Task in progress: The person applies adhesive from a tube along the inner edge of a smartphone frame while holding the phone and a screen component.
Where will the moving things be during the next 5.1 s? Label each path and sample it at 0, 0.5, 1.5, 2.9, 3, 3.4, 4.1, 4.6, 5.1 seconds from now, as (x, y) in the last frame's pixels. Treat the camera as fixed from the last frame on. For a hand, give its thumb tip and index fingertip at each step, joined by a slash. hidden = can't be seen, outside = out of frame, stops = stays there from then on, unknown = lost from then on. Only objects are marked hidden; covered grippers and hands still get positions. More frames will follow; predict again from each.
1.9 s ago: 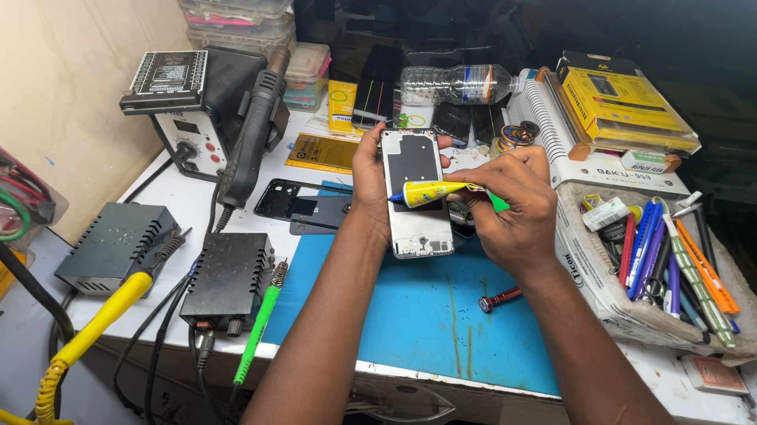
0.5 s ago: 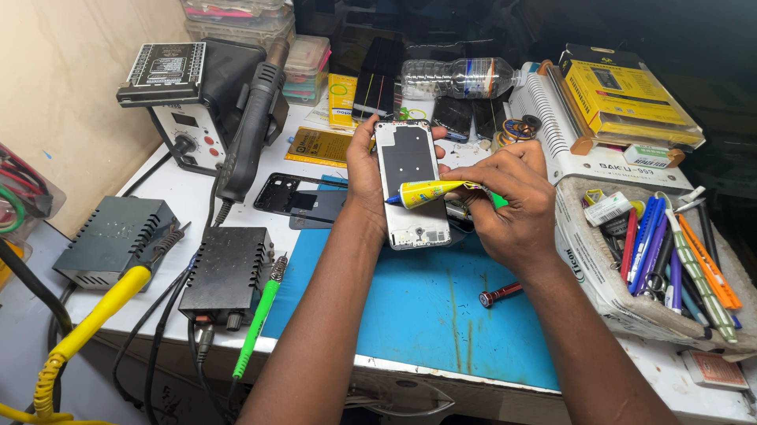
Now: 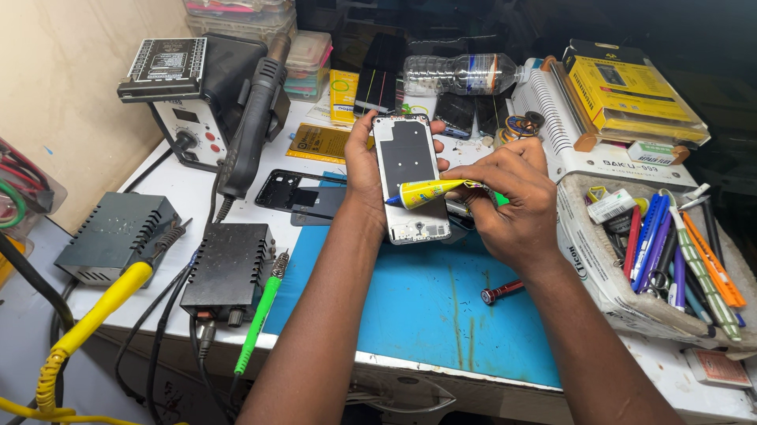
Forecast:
smartphone screen panel with silver and black backing: (410, 178) (405, 175) (395, 167) (391, 164) (391, 165) (388, 163) (387, 162) (387, 163) (371, 155)
yellow adhesive tube with blue nozzle: (426, 191) (424, 194) (418, 204) (414, 207) (416, 206) (415, 208) (417, 209) (420, 209) (452, 190)
left hand: (369, 112)/(434, 120) (364, 109)/(433, 118) (346, 107)/(418, 111) (343, 106)/(415, 109) (342, 105)/(415, 109) (341, 107)/(412, 107) (340, 108)/(411, 109) (340, 104)/(409, 113) (314, 97)/(373, 104)
right hand: (477, 190)/(451, 174) (471, 192)/(447, 176) (464, 198)/(440, 186) (458, 201)/(436, 189) (459, 200)/(437, 189) (455, 200)/(434, 193) (452, 201)/(435, 191) (464, 202)/(438, 192) (486, 189)/(474, 172)

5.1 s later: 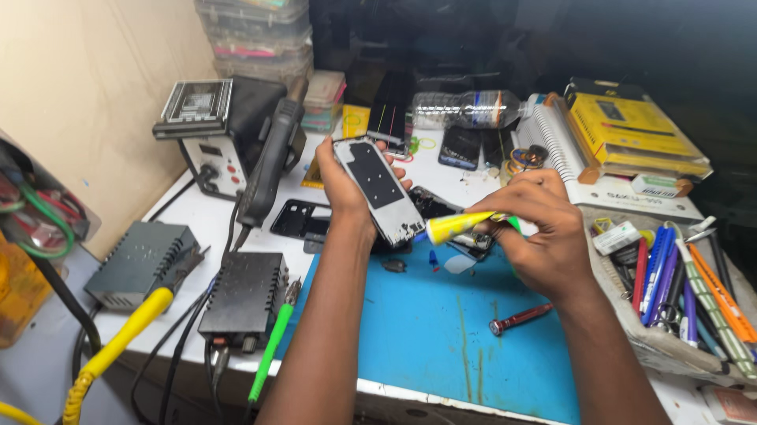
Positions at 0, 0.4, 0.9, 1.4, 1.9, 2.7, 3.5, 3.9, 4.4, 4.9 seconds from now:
smartphone screen panel with silver and black backing: (378, 190) (419, 207) (448, 224) (447, 223) (448, 222) (447, 222) (448, 220) (448, 217) stops
yellow adhesive tube with blue nozzle: (455, 224) (555, 154) (524, 165) (496, 177) (495, 178) (496, 179) (497, 179) (493, 181) (484, 184) (484, 183)
left hand: (326, 137)/(380, 143) (370, 141)/(433, 145) (400, 161)/(467, 164) (399, 165)/(461, 174) (399, 165)/(461, 174) (401, 165)/(460, 177) (411, 168)/(457, 165) (423, 171)/(449, 159) (418, 171)/(444, 163) (413, 170)/(444, 163)
right hand: (488, 223)/(477, 208) (569, 161)/(557, 155) (531, 182)/(552, 162) (505, 195)/(523, 173) (503, 197)/(520, 175) (504, 194)/(520, 175) (504, 195)/(518, 177) (499, 197)/(515, 177) (492, 202)/(506, 186) (493, 203)/(507, 185)

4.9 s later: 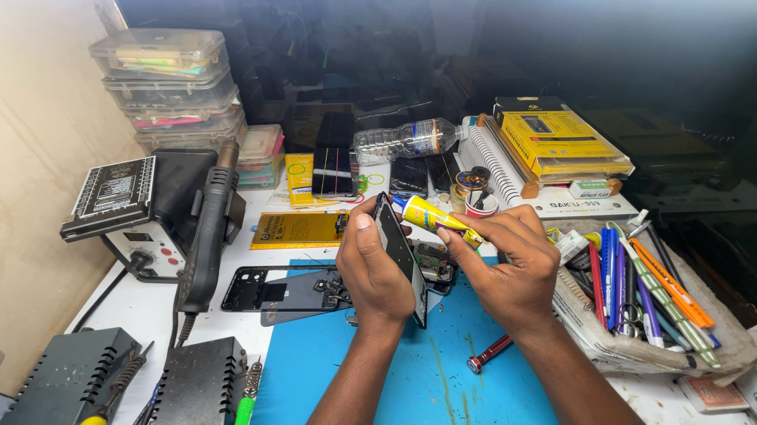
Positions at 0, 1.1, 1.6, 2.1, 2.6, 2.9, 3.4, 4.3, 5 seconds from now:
smartphone screen panel with silver and black backing: (401, 259) (397, 256) (397, 257) (396, 256) (393, 255) (392, 253) stops
yellow adhesive tube with blue nozzle: (435, 218) (430, 223) (431, 223) (430, 225) (426, 227) stops
left hand: (358, 220)/(391, 203) (353, 218)/(380, 199) (353, 219)/(381, 201) (354, 219)/(381, 201) (346, 218)/(377, 200) (347, 217)/(372, 198) (346, 217)/(374, 201) (344, 217)/(374, 200) (340, 216)/(372, 198)
right hand: (448, 237)/(459, 217) (442, 239)/(451, 221) (441, 238)/(451, 220) (440, 241)/(450, 221) (438, 244)/(446, 223) stops

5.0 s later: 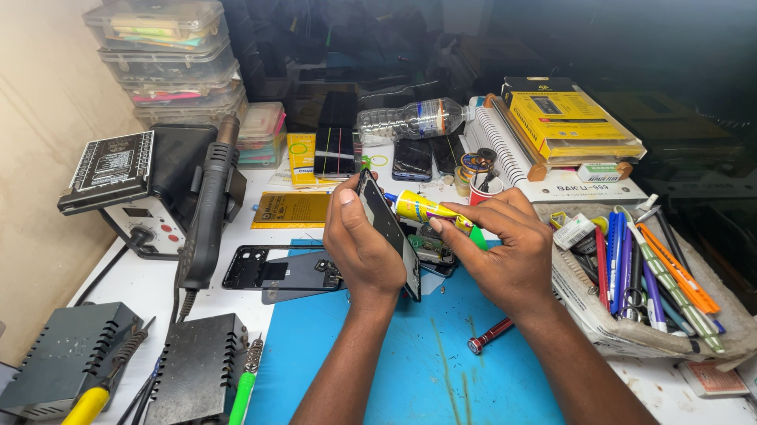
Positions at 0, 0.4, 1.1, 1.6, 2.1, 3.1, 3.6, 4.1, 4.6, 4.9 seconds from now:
smartphone screen panel with silver and black backing: (390, 234) (389, 233) (387, 232) (384, 231) (380, 228) (374, 228) (372, 227) stops
left hand: (342, 195)/(375, 179) (341, 196)/(373, 179) (339, 194)/(373, 177) (335, 193)/(368, 175) (332, 193)/(365, 174) (322, 193)/(361, 175) (316, 193)/(356, 176) (316, 193)/(354, 176) (312, 193)/(352, 175) (307, 193)/(349, 174)
right hand: (439, 228)/(448, 206) (440, 228)/(450, 203) (439, 230)/(446, 208) (438, 231)/(445, 207) (435, 230)/(442, 208) (433, 233)/(437, 210) stops

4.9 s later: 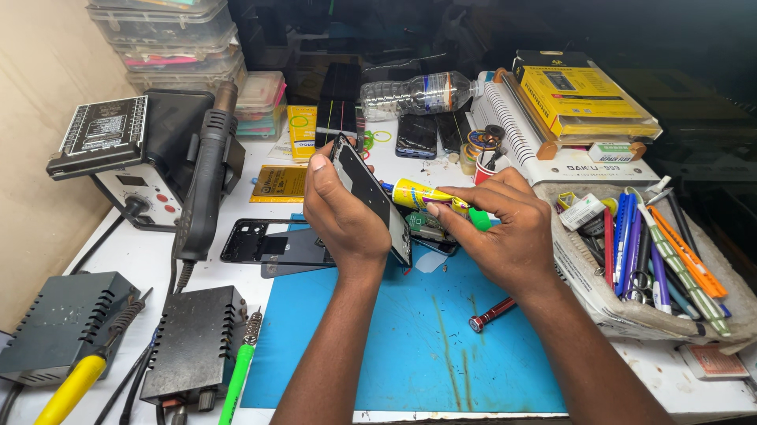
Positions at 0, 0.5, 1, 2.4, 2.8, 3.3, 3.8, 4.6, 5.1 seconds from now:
smartphone screen panel with silver and black backing: (371, 199) (367, 198) (364, 196) (350, 192) (349, 192) (345, 192) (341, 192) (334, 192) (330, 191)
yellow adhesive tube with blue nozzle: (423, 196) (422, 199) (421, 199) (418, 202) (417, 203) (417, 205) (416, 208) stops
left hand: (311, 163)/(355, 146) (307, 162)/(347, 144) (299, 162)/(347, 144) (280, 161)/(331, 140) (278, 161)/(329, 141) (272, 162)/(324, 140) (267, 162)/(322, 139) (260, 166)/(319, 157) (256, 168)/(313, 157)
right hand: (436, 213)/(442, 190) (434, 214)/(441, 192) (432, 215)/(442, 193) (431, 217)/(438, 195) (430, 218)/(439, 196) (429, 220)/(438, 198) (429, 222)/(436, 199) stops

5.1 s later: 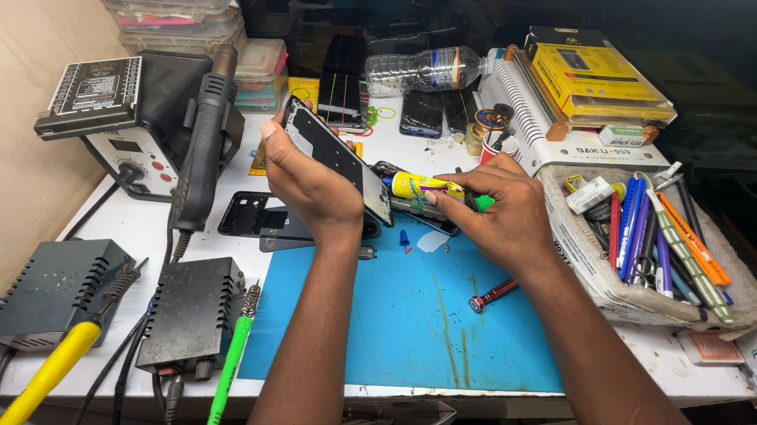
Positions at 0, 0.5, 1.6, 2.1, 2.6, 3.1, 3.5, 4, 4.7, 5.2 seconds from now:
smartphone screen panel with silver and black backing: (339, 162) (338, 160) (348, 160) (364, 151) (330, 144) (336, 158) (339, 157) (336, 152) stops
yellow adhesive tube with blue nozzle: (422, 187) (423, 187) (423, 192) (427, 202) (478, 145) (461, 175) (423, 217) (421, 213) stops
left hand: (264, 132)/(322, 125) (261, 129)/(320, 132) (293, 125)/(325, 101) (333, 120)/(350, 94) (244, 106)/(307, 86) (259, 104)/(325, 89) stops
right hand: (434, 200)/(442, 178) (436, 199)/(444, 178) (439, 202)/(441, 181) (456, 201)/(443, 184) (490, 155)/(497, 142) (477, 184)/(487, 167) (449, 219)/(442, 198) (447, 219)/(441, 197) (447, 216)/(441, 195) (450, 213)/(444, 193)

